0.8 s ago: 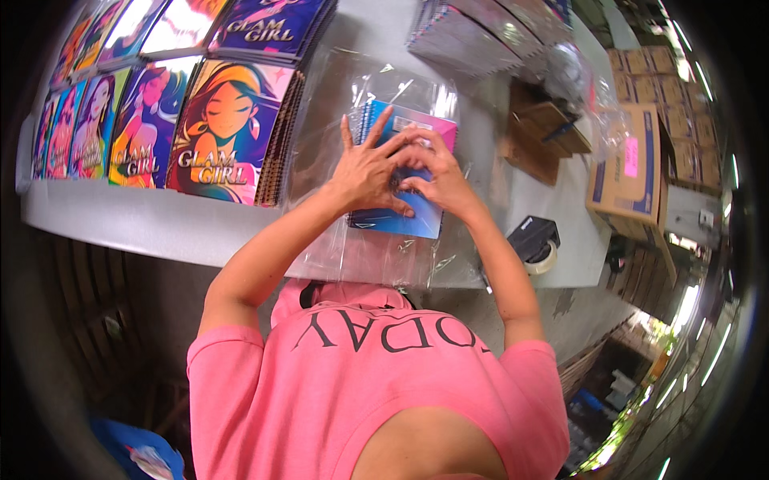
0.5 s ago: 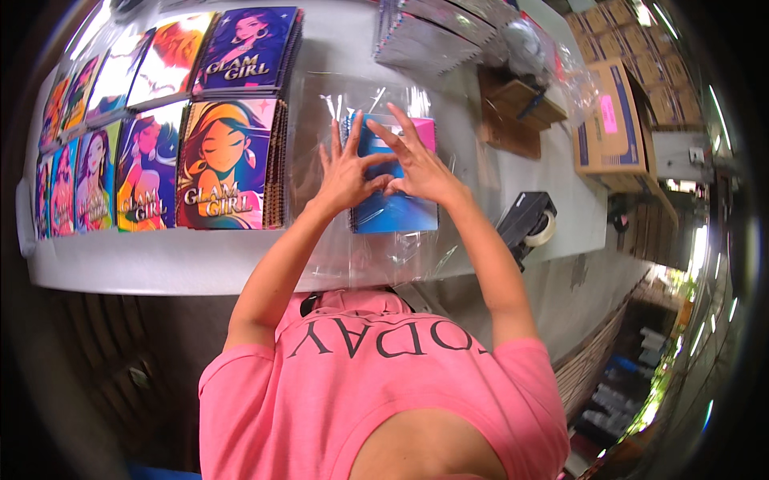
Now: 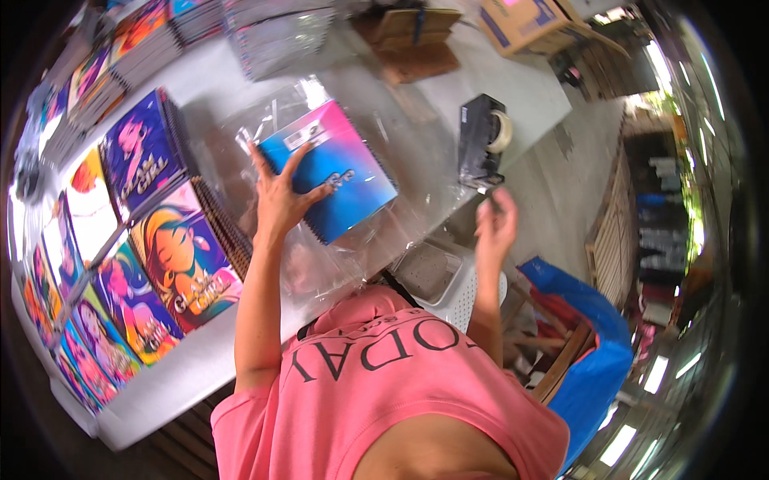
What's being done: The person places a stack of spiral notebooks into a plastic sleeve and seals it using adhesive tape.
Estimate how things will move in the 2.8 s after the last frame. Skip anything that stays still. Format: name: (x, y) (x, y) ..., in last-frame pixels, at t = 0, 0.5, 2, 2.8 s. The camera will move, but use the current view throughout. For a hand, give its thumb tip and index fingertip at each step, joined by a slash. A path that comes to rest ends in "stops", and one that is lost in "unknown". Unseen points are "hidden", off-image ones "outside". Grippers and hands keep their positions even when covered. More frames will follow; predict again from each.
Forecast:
stack of spiral notebooks in clear plastic sleeve: (328, 172) (330, 170) (344, 162) (376, 222)
left hand: (329, 190)/(307, 145) (329, 188)/(309, 143) (349, 221)/(246, 178) (379, 285)/(279, 194)
right hand: (479, 211)/(488, 198) (510, 175)/(499, 174) (385, 188)/(393, 104) (412, 243)/(395, 165)

